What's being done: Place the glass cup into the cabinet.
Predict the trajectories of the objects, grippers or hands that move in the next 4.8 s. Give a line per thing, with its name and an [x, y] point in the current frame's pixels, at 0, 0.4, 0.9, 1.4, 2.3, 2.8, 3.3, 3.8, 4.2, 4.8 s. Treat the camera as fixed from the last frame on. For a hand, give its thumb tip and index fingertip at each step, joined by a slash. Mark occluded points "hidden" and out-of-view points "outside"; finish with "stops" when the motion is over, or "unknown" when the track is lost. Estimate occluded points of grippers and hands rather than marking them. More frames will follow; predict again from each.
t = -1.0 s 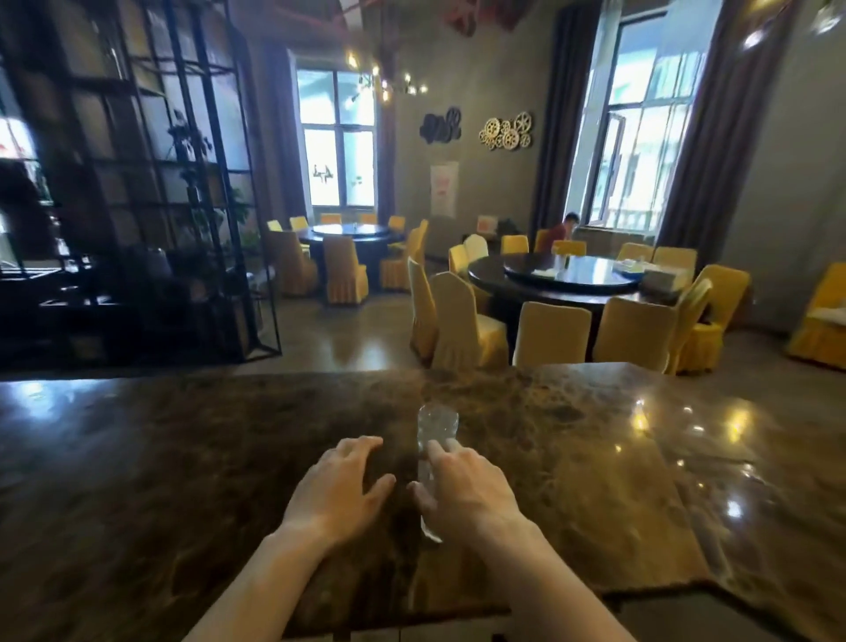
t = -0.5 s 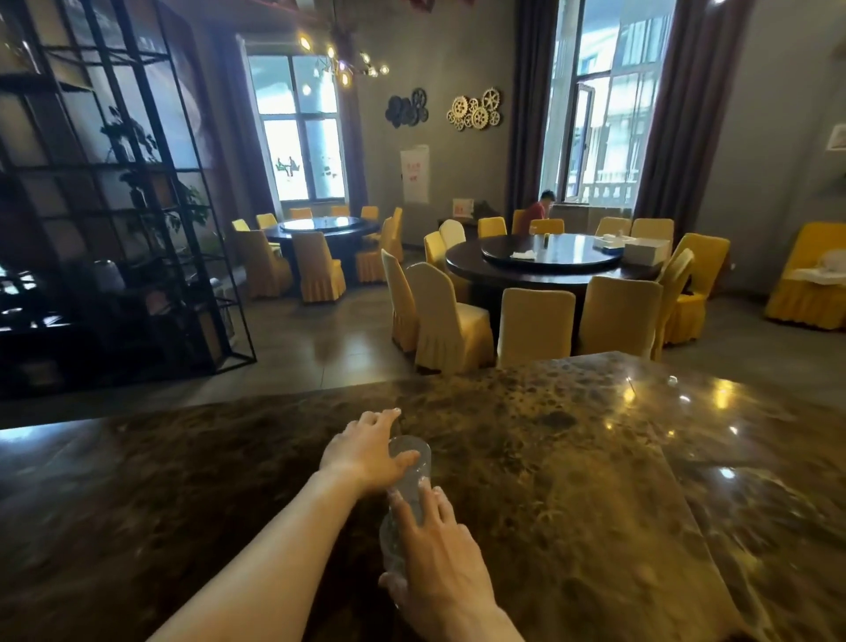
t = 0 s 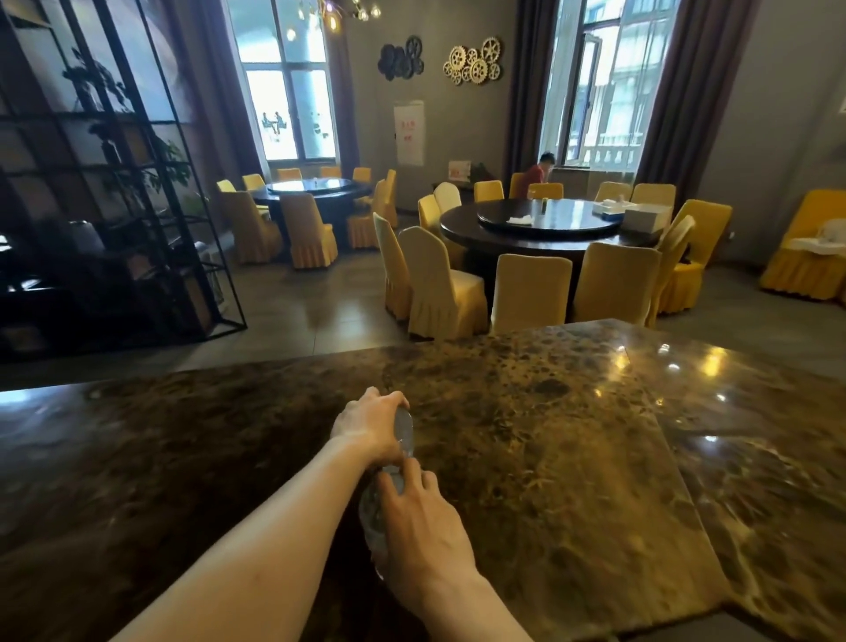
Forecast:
clear glass cup: [399, 432] [315, 450] outside outside outside outside outside outside stops
clear glass cup: [375, 514] [369, 571] outside outside outside outside outside outside stops
left hand: [404, 457]/[407, 405] [325, 474]/[323, 400] outside outside outside outside outside/[392, 640] outside/[380, 633] outside outside
right hand: [379, 538]/[377, 460] [348, 604]/[343, 517] outside outside outside unknown

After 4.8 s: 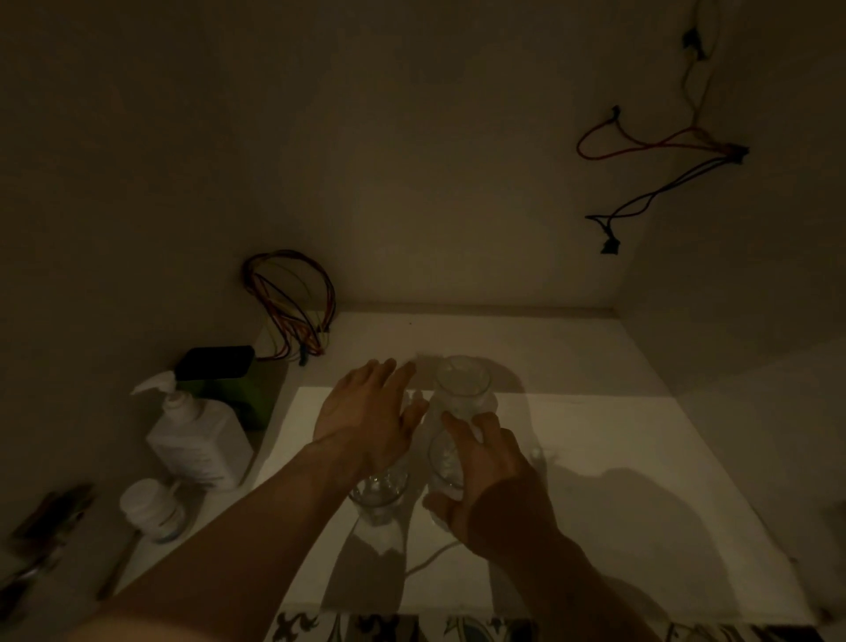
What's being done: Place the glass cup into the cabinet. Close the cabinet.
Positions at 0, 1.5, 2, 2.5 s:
clear glass cup: [448, 463] [492, 472] stops

